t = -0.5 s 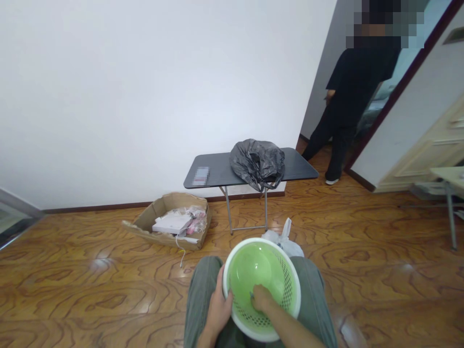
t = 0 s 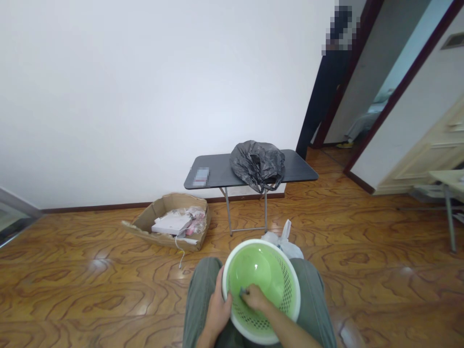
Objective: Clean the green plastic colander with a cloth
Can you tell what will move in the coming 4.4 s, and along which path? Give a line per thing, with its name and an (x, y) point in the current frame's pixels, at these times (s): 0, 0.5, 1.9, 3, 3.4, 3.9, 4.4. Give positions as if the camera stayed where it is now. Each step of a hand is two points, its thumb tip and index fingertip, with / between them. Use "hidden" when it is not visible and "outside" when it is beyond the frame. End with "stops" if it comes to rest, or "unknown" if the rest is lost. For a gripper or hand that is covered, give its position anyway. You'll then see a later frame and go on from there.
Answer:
small pale purple cloth: hidden (243, 287) (243, 239) (264, 241) (271, 242) (268, 241) hidden

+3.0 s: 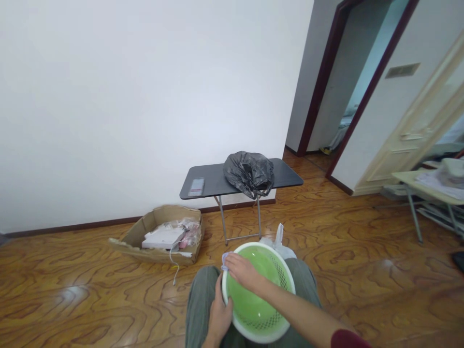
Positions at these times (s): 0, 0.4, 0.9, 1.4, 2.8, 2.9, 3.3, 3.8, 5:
small pale purple cloth: (260, 244) (266, 244) (264, 244) hidden (225, 260) (222, 266) (250, 239) (273, 250) (258, 245)

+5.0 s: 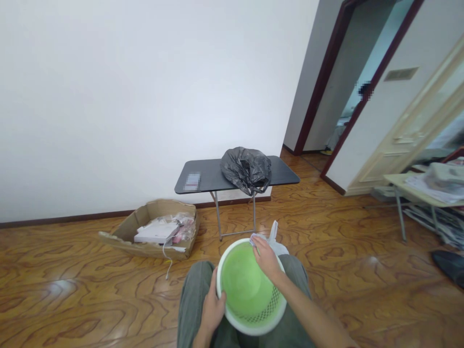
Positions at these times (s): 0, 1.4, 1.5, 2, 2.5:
small pale purple cloth: (253, 241) (235, 244) (243, 239) (272, 251) (230, 246)
right hand: (254, 247)/(249, 238) (237, 250)/(230, 242) (245, 247)/(240, 239) (272, 255)/(269, 248) (232, 254)/(227, 245)

